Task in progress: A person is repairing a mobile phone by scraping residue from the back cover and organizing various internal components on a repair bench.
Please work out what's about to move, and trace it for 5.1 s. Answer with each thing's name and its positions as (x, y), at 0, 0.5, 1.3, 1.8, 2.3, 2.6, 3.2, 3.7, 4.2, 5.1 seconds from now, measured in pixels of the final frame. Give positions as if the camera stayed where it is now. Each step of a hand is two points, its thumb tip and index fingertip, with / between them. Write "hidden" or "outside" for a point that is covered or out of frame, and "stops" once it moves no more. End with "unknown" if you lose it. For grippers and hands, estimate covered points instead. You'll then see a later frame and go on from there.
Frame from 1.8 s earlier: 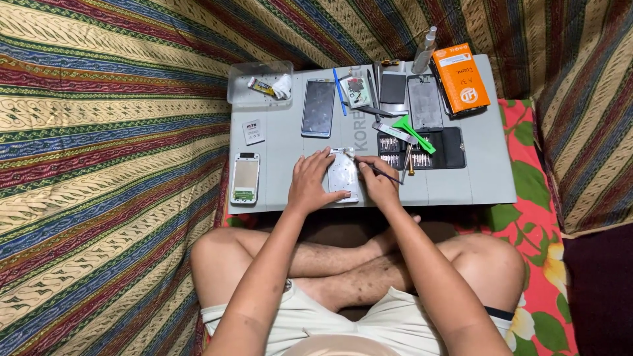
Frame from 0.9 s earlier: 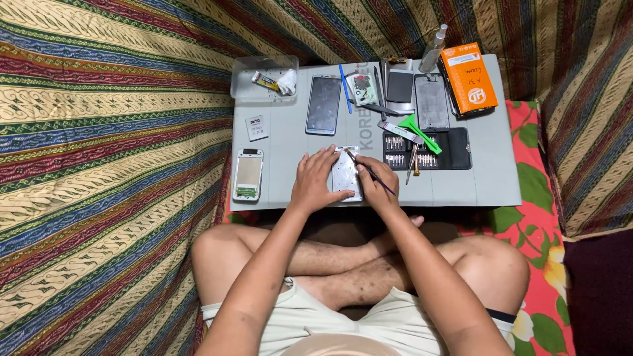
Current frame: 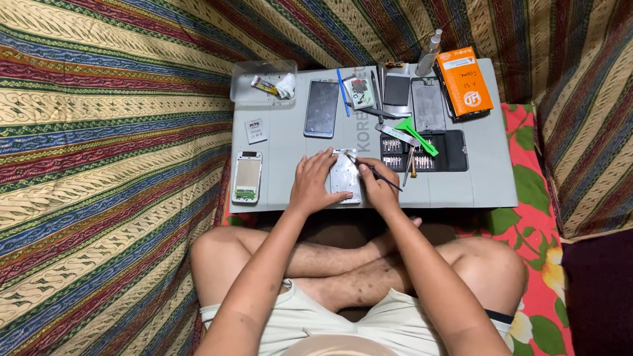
thin dark-handled brush: (376, 173) (380, 168) (379, 167) (380, 168) (382, 171) (380, 172) (363, 175) (363, 173) (374, 176) (381, 168)

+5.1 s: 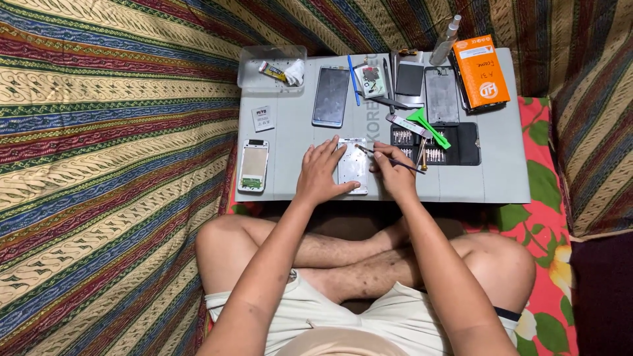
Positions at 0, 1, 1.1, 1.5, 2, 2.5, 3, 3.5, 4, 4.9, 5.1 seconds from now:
thin dark-handled brush: (391, 159) (384, 163) (382, 163) (378, 164) (390, 160) (450, 152) (447, 151) (397, 171) (384, 170) (376, 165) (376, 166)
white phone frame with metal plate: (352, 166) (352, 166) (352, 166) (352, 166) (352, 166) (350, 165) (348, 143) (325, 136) (329, 136) (294, 115) (299, 115)
green plastic pry tool: (428, 129) (428, 129) (428, 129) (428, 129) (428, 129) (428, 129) (432, 123) (384, 152) (374, 150) (371, 141) (374, 141)
left hand: (359, 185)/(346, 147) (359, 186)/(346, 147) (358, 186)/(346, 147) (358, 185)/(340, 137) (356, 184)/(341, 139) (361, 199)/(350, 151) (345, 168)/(342, 144) (299, 151)/(320, 143) (324, 151)/(320, 143) (288, 147)/(288, 119) (304, 131)/(298, 110)
right hand: (377, 156)/(374, 153) (373, 158)/(368, 150) (370, 159)/(366, 151) (367, 157)/(362, 150) (376, 151)/(369, 143) (438, 140)/(458, 122) (443, 143)/(447, 132) (393, 161)/(385, 154) (379, 165)/(373, 156) (372, 163)/(367, 153) (372, 164)/(367, 155)

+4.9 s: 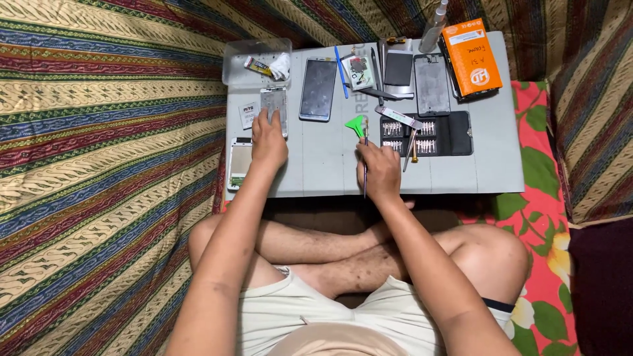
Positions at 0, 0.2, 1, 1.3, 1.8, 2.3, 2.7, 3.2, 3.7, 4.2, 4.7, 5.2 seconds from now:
black smartphone: (318, 90) (318, 90) (328, 117) (331, 130) (336, 130) (335, 139) stops
clear glass screen protector: hidden hidden hidden hidden hidden (337, 141) (337, 141) (334, 154) (304, 137) (284, 128) (285, 120) (278, 121)
left hand: (277, 142)/(276, 113) (293, 126)/(285, 104) (343, 140)/(312, 126) (348, 136)/(326, 116) (345, 126)/(324, 101) (330, 105)/(319, 99) (341, 113)/(329, 107) (345, 109)/(330, 104) (298, 100)/(304, 90) (279, 97)/(276, 88) (272, 100)/(261, 89) (268, 100)/(261, 90)

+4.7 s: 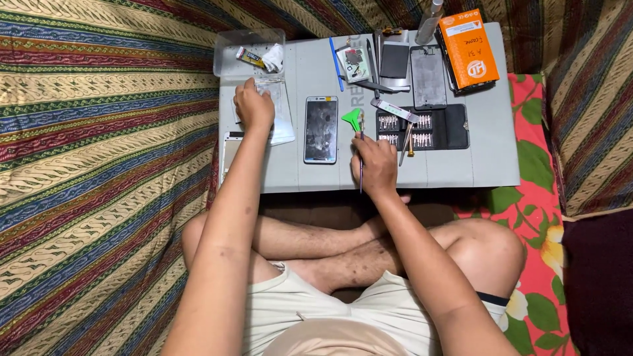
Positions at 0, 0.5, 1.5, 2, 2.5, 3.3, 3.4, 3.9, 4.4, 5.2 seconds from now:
thin dark-handled brush: (361, 152) (362, 151) (359, 151) (347, 154) (327, 167) (334, 162) (335, 162) (436, 123) (425, 112) (425, 112)
black smartphone: (320, 130) (320, 130) (320, 126) (310, 136) (306, 137) (316, 139) (313, 138) (304, 138) (307, 140) (316, 143)
clear glass screen protector: (278, 115) (271, 115) (262, 116) stops
left hand: (265, 93)/(253, 82) (261, 94)/(254, 83) (305, 121)/(321, 115) (305, 134)/(319, 122) (324, 145)/(322, 123) (339, 154)/(324, 124) (334, 151)/(326, 125) (302, 143)/(326, 134) (310, 135)/(318, 123) (316, 133)/(318, 135)
right hand: (356, 152)/(352, 141) (356, 152)/(351, 142) (355, 151)/(350, 141) (355, 151)/(351, 141) (334, 163)/(340, 145) (341, 167)/(339, 149) (336, 167)/(335, 150) (444, 138)/(444, 110) (400, 123)/(415, 104) (409, 120)/(409, 114)

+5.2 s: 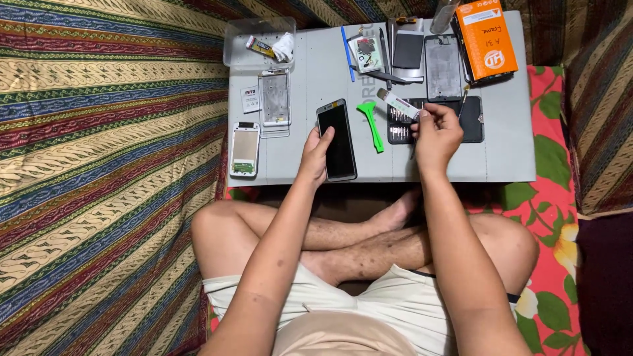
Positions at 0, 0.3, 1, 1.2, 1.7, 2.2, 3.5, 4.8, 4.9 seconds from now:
black smartphone: (337, 140) (339, 141) (341, 146) (342, 146) (341, 149) (341, 151) (347, 155) (342, 148) (341, 150)
flat metal pry blade: (401, 105) (413, 127) (360, 143) (362, 143) (361, 145) (363, 147) (367, 152) (358, 139) (356, 141)
left hand: (329, 125)/(331, 128) (337, 130)/(332, 126) (351, 142)/(339, 134) (353, 143)/(340, 134) (351, 144)/(339, 133) (353, 145)/(340, 134) (359, 148)/(346, 139) (347, 138)/(341, 130) (347, 140)/(340, 134)
right hand: (426, 114)/(427, 108) (434, 110)/(439, 110) (367, 146)/(358, 143) (367, 146)/(359, 144) (367, 147)/(362, 147) (366, 150)/(364, 150) (368, 153)/(365, 162) (362, 143)/(364, 145) (359, 142)/(362, 146)

